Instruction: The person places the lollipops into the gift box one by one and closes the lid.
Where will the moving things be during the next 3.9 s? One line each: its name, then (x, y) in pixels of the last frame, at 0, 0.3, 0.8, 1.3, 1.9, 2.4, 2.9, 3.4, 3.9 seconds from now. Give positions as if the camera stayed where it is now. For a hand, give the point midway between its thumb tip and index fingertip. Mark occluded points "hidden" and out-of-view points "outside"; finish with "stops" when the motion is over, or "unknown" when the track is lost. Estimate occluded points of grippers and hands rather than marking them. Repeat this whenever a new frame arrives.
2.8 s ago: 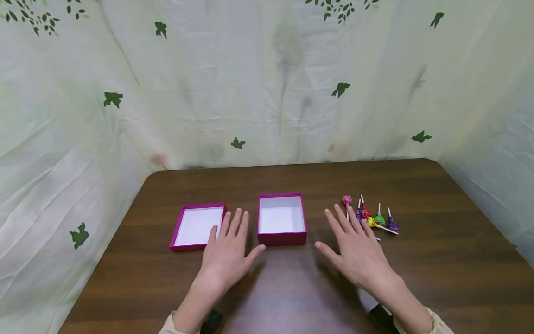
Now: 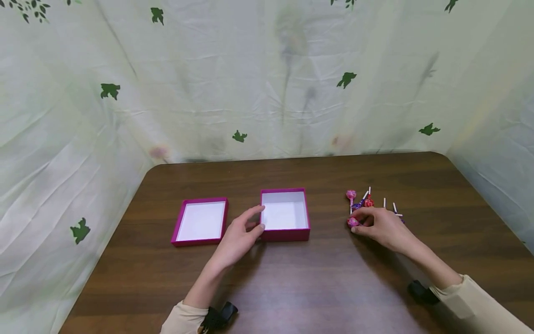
pink lollipop: (354, 223) (353, 223) (346, 216) (331, 207) (304, 199) (285, 198) (276, 198) (270, 199) (268, 203)
right hand: (343, 225) (342, 225) (335, 219) (320, 209) (296, 202) (277, 200) (267, 200) (262, 202) (262, 205)

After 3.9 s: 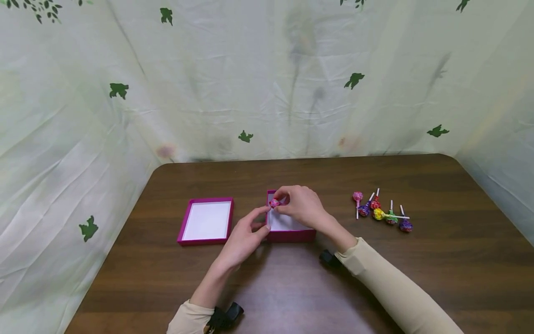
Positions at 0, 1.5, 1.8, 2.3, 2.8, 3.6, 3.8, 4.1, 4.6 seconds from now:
right hand: (268, 205) (267, 205) (271, 202) (279, 199) (306, 192) (343, 192) (345, 192) stops

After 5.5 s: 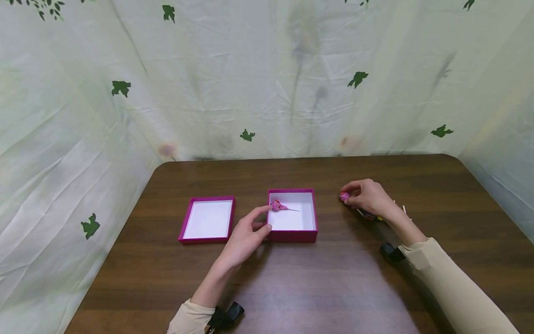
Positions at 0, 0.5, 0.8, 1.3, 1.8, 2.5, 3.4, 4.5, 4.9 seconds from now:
pink lollipop: (345, 197) (344, 199) (342, 198) (340, 195) (333, 196) (316, 192) (284, 202) (275, 213) (275, 214)
right hand: (335, 197) (333, 200) (333, 199) (329, 197) (322, 198) (307, 194) (276, 204) (267, 214) (269, 212)

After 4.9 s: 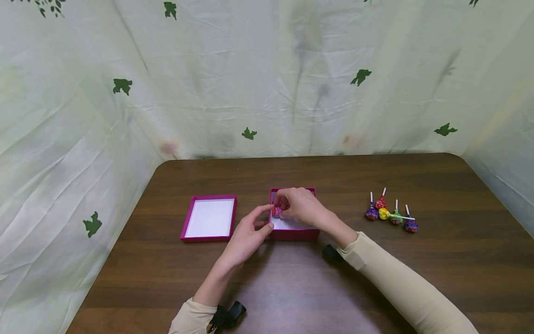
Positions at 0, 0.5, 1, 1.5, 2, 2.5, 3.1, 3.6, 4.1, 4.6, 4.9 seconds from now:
purple lollipop: (371, 213) (371, 213) (371, 213) (371, 213) (371, 213) (371, 213) (368, 213) (360, 212) (355, 210) (346, 206) (339, 205)
right hand: (271, 211) (275, 206) (287, 197) (315, 195) (348, 203) (363, 209) (357, 215) (351, 215) (344, 212) (335, 210) (328, 208)

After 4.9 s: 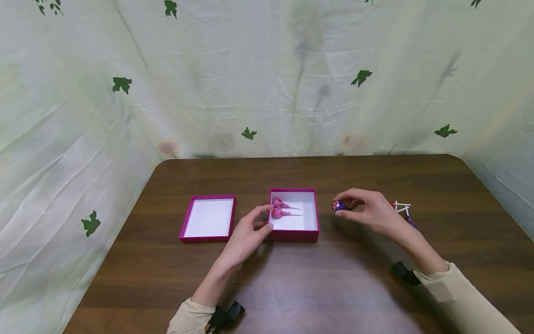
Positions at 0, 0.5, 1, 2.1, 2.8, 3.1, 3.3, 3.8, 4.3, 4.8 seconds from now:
purple lollipop: (339, 206) (325, 204) (306, 201) (279, 218) stops
right hand: (327, 209) (315, 207) (297, 205) (270, 218) (271, 219) (272, 219) (273, 217) (286, 209) (310, 208) (339, 210)

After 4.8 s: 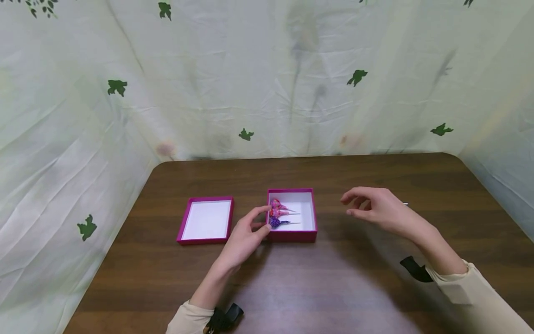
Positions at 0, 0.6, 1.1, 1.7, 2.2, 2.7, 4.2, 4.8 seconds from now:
yellow lollipop: hidden hidden (380, 215) (367, 216) (361, 218) (357, 213) (320, 208) (302, 207)
right hand: (336, 210) (364, 212) (372, 216) (358, 217) (352, 220) (347, 215) (311, 210) (293, 209)

